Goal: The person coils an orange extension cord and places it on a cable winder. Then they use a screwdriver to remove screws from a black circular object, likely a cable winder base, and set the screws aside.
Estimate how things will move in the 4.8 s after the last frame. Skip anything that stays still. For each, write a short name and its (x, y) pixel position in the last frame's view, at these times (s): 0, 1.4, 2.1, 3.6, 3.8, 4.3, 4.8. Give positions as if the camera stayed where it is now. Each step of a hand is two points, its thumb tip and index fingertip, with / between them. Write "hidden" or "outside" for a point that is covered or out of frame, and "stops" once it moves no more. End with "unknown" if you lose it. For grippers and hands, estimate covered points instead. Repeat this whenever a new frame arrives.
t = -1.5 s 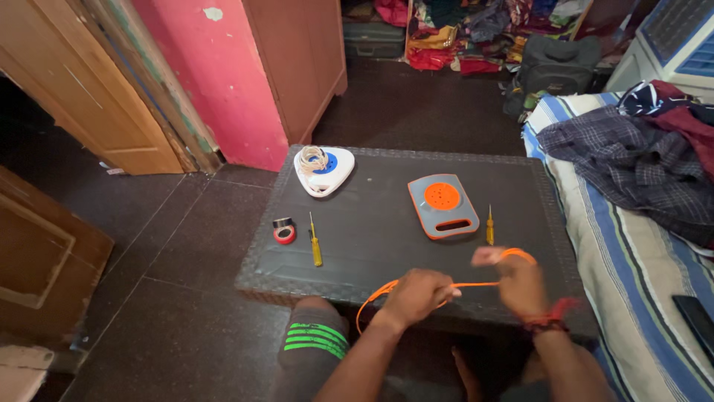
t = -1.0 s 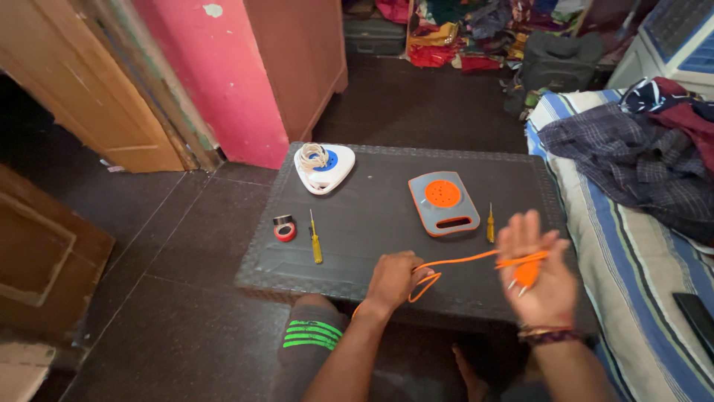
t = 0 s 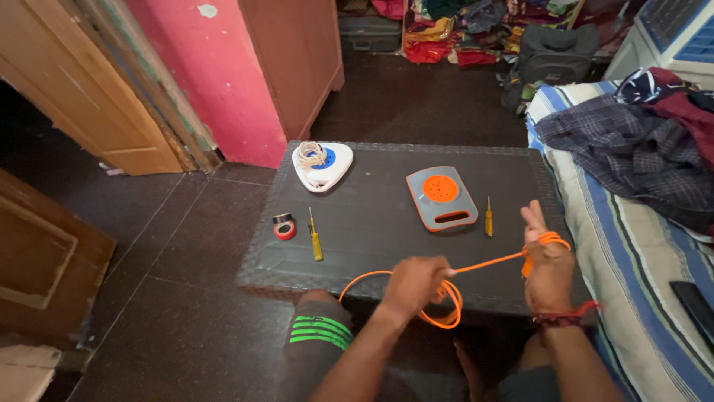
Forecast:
orange power cord with plug: (524, 254) (497, 253) (528, 248) (469, 287) (508, 252) (563, 270) outside
left hand: (451, 274)/(446, 276) (396, 245)/(392, 231) (382, 226)/(384, 234) (467, 307)/(461, 265) (466, 287)/(469, 298) (469, 300)/(463, 308) (543, 320)/(512, 307)
right hand: (531, 229)/(521, 211) (511, 246)/(500, 257) (570, 237)/(560, 227) (468, 273)/(471, 284) (551, 247)/(558, 258) (536, 266)/(539, 290) outside

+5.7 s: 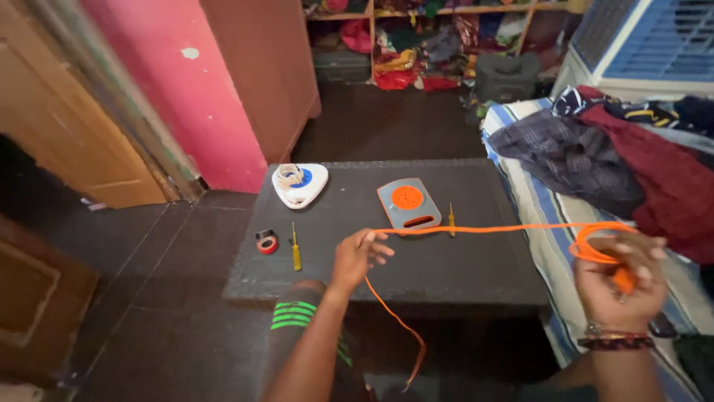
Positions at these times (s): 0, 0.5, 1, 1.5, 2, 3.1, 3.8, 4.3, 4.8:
orange power cord with plug: (591, 240) (473, 255) (478, 260) (437, 245) (456, 263) (448, 253) (444, 244) (448, 254) (462, 264)
left hand: (374, 235)/(383, 237) (465, 256)/(484, 242) (465, 249)/(469, 265) (427, 228)/(433, 242) (454, 243)/(453, 253) (447, 239)/(438, 247) (439, 232)/(432, 233) (451, 243)/(444, 253) (462, 253)/(471, 259)
right hand: (656, 247)/(661, 265) (513, 226)/(512, 262) (488, 235)/(476, 271) (509, 236)/(493, 243) (470, 259)/(461, 244) (439, 281)/(454, 222) (475, 245)/(470, 234) (553, 235)/(540, 229) (473, 259)/(468, 249)

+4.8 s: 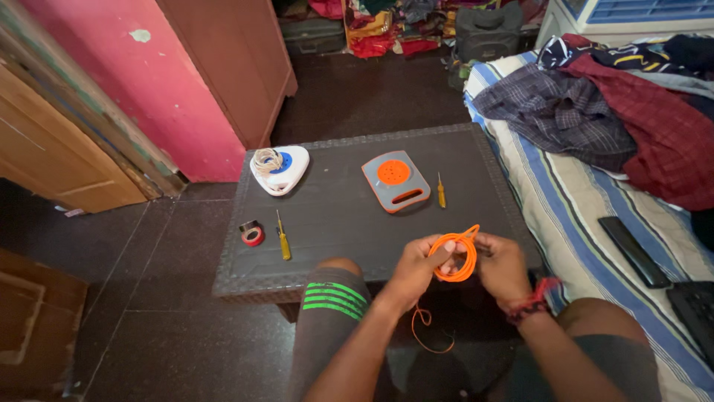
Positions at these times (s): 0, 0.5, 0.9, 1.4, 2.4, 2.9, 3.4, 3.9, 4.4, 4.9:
orange power cord with plug: (454, 256) (444, 250) (442, 243) (452, 247) (439, 235) (423, 247) (438, 251) (444, 257) (428, 244) (445, 263)
left hand: (453, 245)/(463, 250) (438, 239)/(434, 233) (426, 235)/(426, 229) (441, 244)/(442, 232) (426, 218)/(421, 205) (419, 235)/(416, 235) (433, 248)/(437, 225) (436, 241)/(431, 239) (416, 228)/(419, 235) (448, 263)/(436, 265)
right hand: (466, 249)/(460, 238) (464, 243)/(453, 238) (463, 254)/(440, 222) (443, 258)/(453, 211) (473, 252)/(462, 245) (463, 246)/(451, 231) (445, 254)/(438, 253) (459, 245)/(439, 246) (427, 279)/(418, 297) (475, 252)/(474, 262)

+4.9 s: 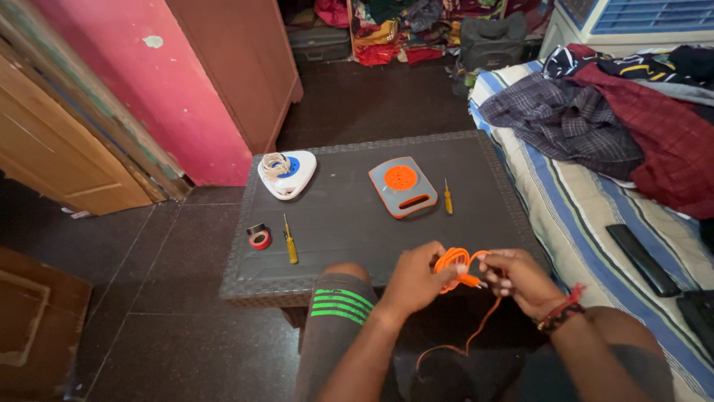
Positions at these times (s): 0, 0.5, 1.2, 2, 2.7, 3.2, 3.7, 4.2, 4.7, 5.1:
orange power cord with plug: (455, 268) (463, 278) (391, 231) (450, 267) (456, 287) (449, 299) (453, 288) (451, 295) (452, 299) (444, 281)
left hand: (459, 267)/(447, 270) (466, 294)/(457, 276) (384, 220)/(388, 207) (448, 243)/(466, 261) (454, 243)/(458, 286) (454, 252)/(464, 290) (460, 253)/(460, 286) (474, 290)/(452, 291) (456, 265)/(439, 300) (442, 248)/(454, 258)
right hand: (485, 257)/(484, 268) (490, 269)/(478, 271) (471, 266)/(485, 282) (463, 264)/(452, 257) (468, 278)/(465, 286) (464, 298)/(445, 278) (457, 289)/(446, 283) (462, 291)/(461, 289) (448, 297)/(456, 280) (449, 277)/(441, 269)

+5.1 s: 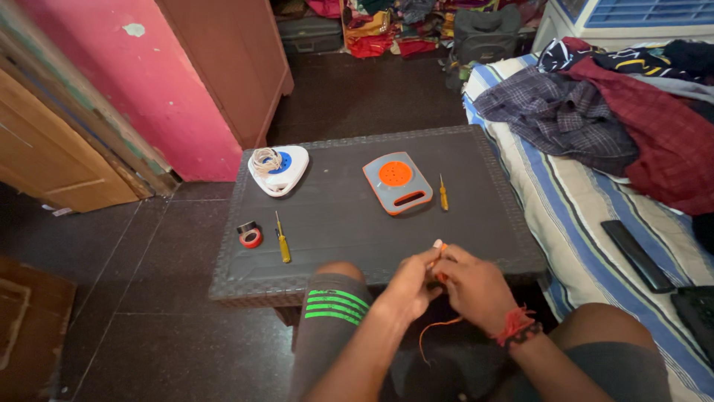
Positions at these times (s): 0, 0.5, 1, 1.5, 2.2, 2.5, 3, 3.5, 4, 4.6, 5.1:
orange power cord with plug: (438, 279) (430, 247) (450, 266) (440, 253) (450, 257) (458, 276) (416, 229) (459, 279) (420, 236) (442, 271) (445, 263)
left hand: (435, 245)/(448, 255) (418, 239)/(432, 232) (443, 250)/(443, 264) (445, 242)/(451, 261) (441, 244)/(460, 254) (465, 260)/(456, 282) (412, 221)/(427, 218) (459, 252)/(464, 285) (414, 227)/(427, 222) (443, 248)/(453, 266) (444, 244)/(448, 259)
right hand: (444, 275)/(435, 268) (444, 275)/(449, 279) (486, 253)/(491, 262) (450, 265)/(444, 254) (465, 262)/(474, 270) (472, 257)/(469, 254) (433, 284)/(427, 298) (470, 259)/(471, 261) (429, 278)/(426, 270) (475, 263)/(480, 280) (458, 251)/(455, 252)

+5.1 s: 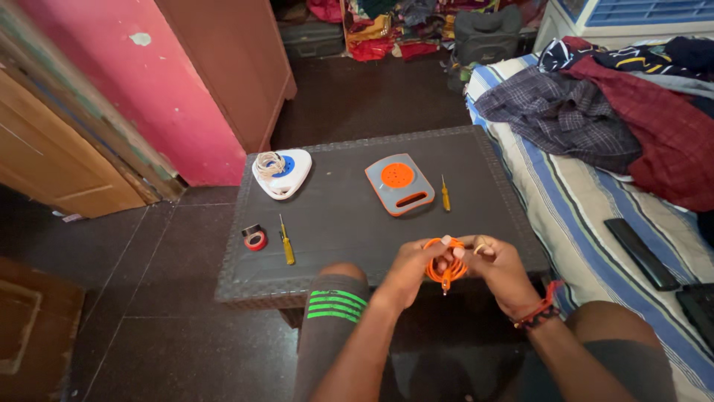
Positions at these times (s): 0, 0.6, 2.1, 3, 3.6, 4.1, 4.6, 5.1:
orange power cord with plug: (445, 261) (445, 264) (421, 240) (447, 269) (447, 283) (425, 256) (439, 263) (435, 258)
left hand: (444, 243)/(448, 257) (452, 237)/(450, 255) (414, 226)/(412, 226) (448, 259)/(439, 260) (457, 243)/(441, 270) (401, 223)/(418, 241) (423, 223)/(433, 255) (429, 222)/(416, 253)
right hand: (459, 249)/(456, 250) (451, 258)/(475, 263) (465, 260)/(461, 247) (460, 267)/(457, 275) (454, 267)/(454, 278) (476, 250)/(521, 208) (449, 272)/(442, 266) (445, 268)/(432, 262)

